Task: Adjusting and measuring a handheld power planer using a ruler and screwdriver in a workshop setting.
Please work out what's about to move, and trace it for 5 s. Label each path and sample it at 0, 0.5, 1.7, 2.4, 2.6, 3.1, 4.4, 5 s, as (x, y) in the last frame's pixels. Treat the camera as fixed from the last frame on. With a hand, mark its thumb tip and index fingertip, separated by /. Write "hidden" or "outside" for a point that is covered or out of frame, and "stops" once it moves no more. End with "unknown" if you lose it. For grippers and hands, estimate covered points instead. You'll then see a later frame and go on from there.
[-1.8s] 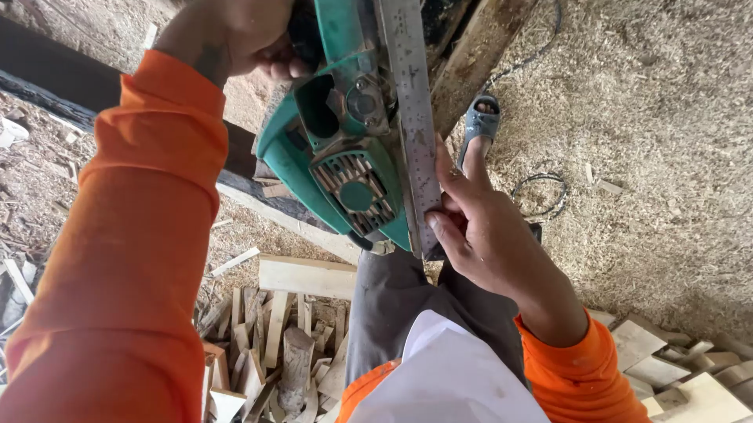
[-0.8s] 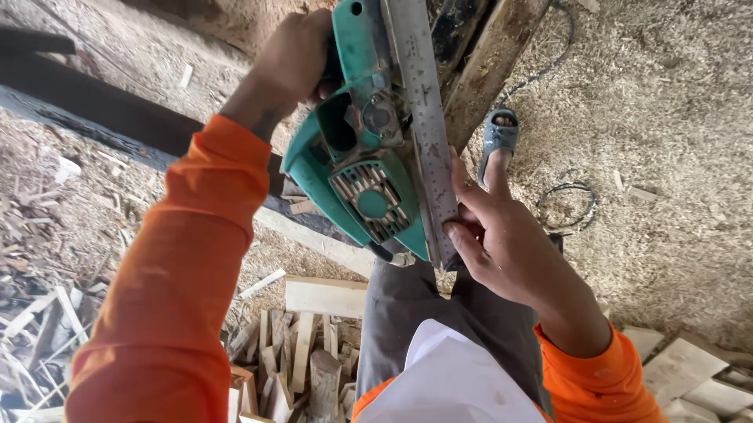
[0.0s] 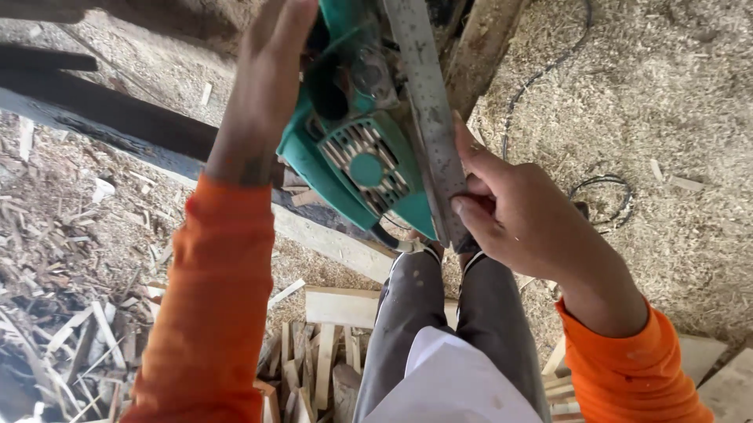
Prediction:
green electric hand planer: (359, 106) (388, 172) (387, 150) (388, 142) (391, 134) (382, 126) stops
steel try square ruler: (428, 100) (450, 160) (445, 151) (434, 138) (434, 134) (425, 120) stops
left hand: (312, 18)/outside (411, 138)/(415, 131) (389, 131)/(393, 101) (384, 116)/(368, 80) (389, 107)/(365, 72) (376, 107)/(348, 43) (382, 112)/(338, 41) (375, 115)/(333, 40)
right hand: (466, 203)/(458, 115) (468, 214)/(452, 143) (470, 230)/(462, 152) (459, 220)/(450, 135) (463, 219)/(450, 134) (456, 214)/(440, 175) (450, 196)/(430, 133) (449, 199)/(437, 149)

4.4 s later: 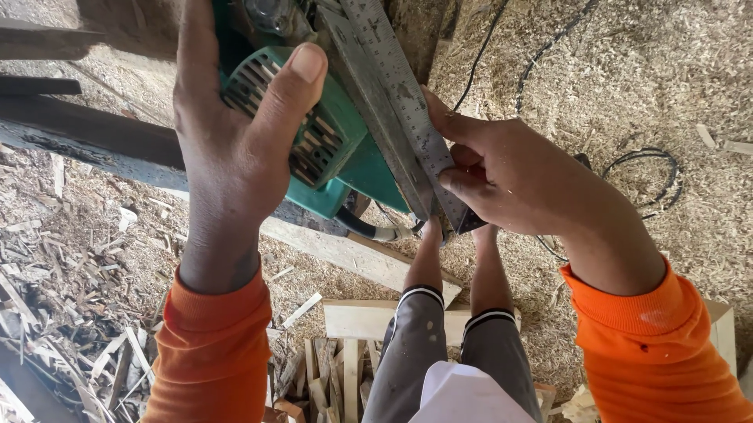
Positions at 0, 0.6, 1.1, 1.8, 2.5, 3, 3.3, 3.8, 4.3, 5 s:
green electric hand planer: (320, 94) (325, 88) (323, 92) (314, 84) (313, 81) (321, 85) (322, 97) (333, 104) (334, 95) (323, 94)
left hand: (310, 63)/outside (303, 70)/outside (310, 72)/outside (321, 94)/outside (325, 96)/outside (320, 101)/(225, 8) outside/(257, 2) outside/(296, 23) outside outside
right hand: (442, 181)/(409, 105) (441, 185)/(421, 125) (445, 196)/(425, 150) (446, 205)/(426, 164) (444, 173)/(415, 72) (442, 177)/(415, 103) (451, 185)/(428, 94) (453, 193)/(426, 123) (459, 188)/(430, 116) (447, 190)/(424, 128)

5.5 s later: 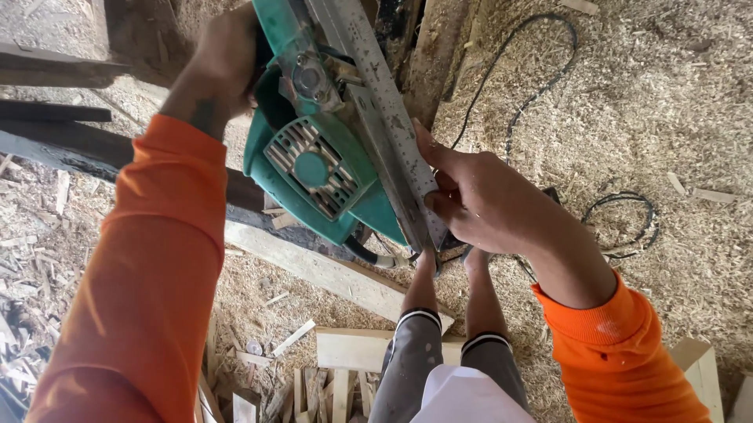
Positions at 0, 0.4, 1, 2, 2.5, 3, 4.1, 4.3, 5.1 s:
green electric hand planer: (318, 118) (322, 119) (323, 117) (330, 116) (333, 116) (319, 130) (255, 136) (247, 133) (242, 137)
steel try square ruler: (384, 100) (386, 104) (392, 109) (378, 114) (373, 111) (493, 66) hidden hidden outside
left hand: (267, 20)/(282, 36) (280, 37)/(294, 29) (267, 25)/(274, 21) unknown
right hand: (433, 199)/(406, 146) (432, 203)/(409, 146) (431, 202)/(411, 147) (422, 211)/(408, 127) (416, 217)/(407, 137) (462, 214)/(484, 139) outside unknown

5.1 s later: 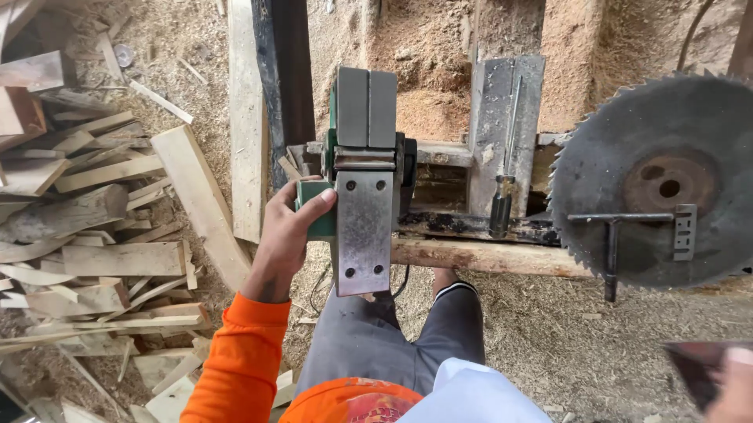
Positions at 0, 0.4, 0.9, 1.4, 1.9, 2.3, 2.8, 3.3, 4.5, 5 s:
green electric hand planer: (362, 179) (352, 182) (346, 184) (351, 207) (383, 183) (384, 179) (386, 176) (393, 181) (419, 195) (412, 195)
steel try square ruler: (700, 370) (494, 171) (450, 108) (413, 125) (463, 117) (467, 113) (469, 112) (516, 142) (464, 205) (454, 206)
left hand: (328, 195)/(328, 186) (329, 202)/(317, 181) (310, 203)/(310, 177) (308, 228)/(322, 209) (336, 191)/(347, 180) (343, 174)/(325, 136) (364, 171)/(355, 118) (387, 189)/(370, 128) (420, 208)/(398, 158) (420, 209)/(392, 159)
right hand: (734, 351)/(746, 352) (449, 267)/(491, 225) (404, 193)/(425, 194) (396, 206)/(399, 198) (427, 193)/(424, 208) (435, 185)/(431, 205) (441, 174)/(441, 202) (469, 219)/(466, 227) (429, 271)/(463, 234) (414, 272)/(422, 259)

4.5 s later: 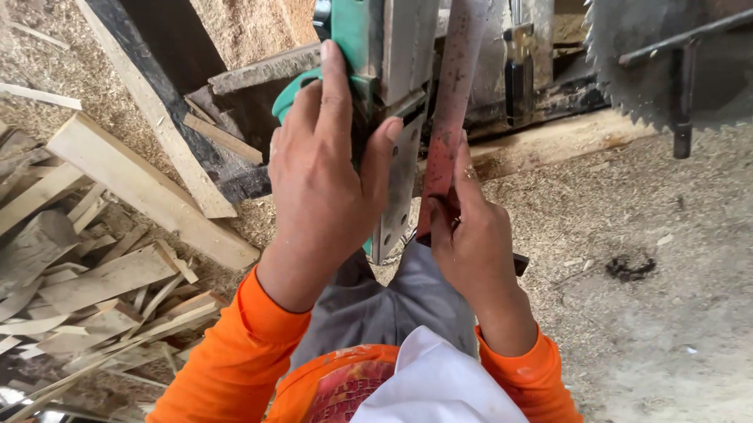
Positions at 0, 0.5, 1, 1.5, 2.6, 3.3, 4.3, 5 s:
green electric hand planer: (382, 106) (372, 111) (376, 123) (410, 146) (421, 141) (408, 131) (411, 127) (419, 124)
steel try square ruler: (453, 94) (438, 100) (434, 114) (575, 159) (581, 128) (590, 163) (613, 164) (617, 131)
left hand: (392, 126)/(322, 55) (393, 130)/(310, 59) (390, 134)/(324, 72) (402, 144)/(351, 77) (403, 139)/(360, 69) (395, 137)/(352, 70) (391, 138)/(354, 60) (396, 133)/(358, 63)
right hand: (435, 205)/(466, 138) (416, 214)/(421, 192) (417, 219)/(426, 183) (482, 193)/(492, 187) (524, 128)/(553, 119) (512, 152)/(534, 145) (531, 150)/(565, 135) (530, 122)/(544, 119)

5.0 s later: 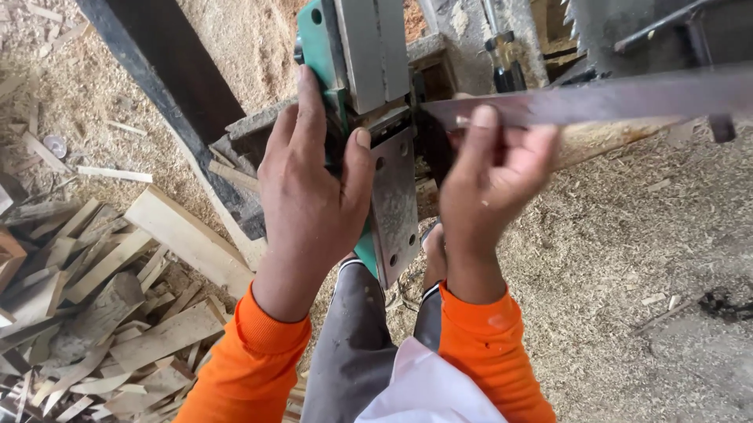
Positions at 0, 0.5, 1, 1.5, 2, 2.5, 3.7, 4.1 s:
green electric hand planer: (374, 127) (369, 131) (367, 134) (367, 128) (347, 145) (329, 134) (333, 129) (367, 148)
steel try square ruler: (594, 101) (586, 99) (580, 136) (568, 136) (398, 110) (379, 144) (378, 151) (532, 148)
left hand: (354, 139)/(301, 78) (354, 140)/(304, 79) (353, 142)/(302, 76) (356, 142)/(303, 76) (332, 141)/(286, 82) (336, 141)/(282, 86) (339, 141)/(287, 90) (347, 147)/(299, 93)
right hand: (498, 111)/(514, 106) (481, 112)/(493, 116) (465, 134)/(478, 133) (451, 144)/(468, 152) (398, 246)/(429, 162) (382, 275)/(401, 207) (386, 279)/(391, 224) (456, 166)/(471, 160)

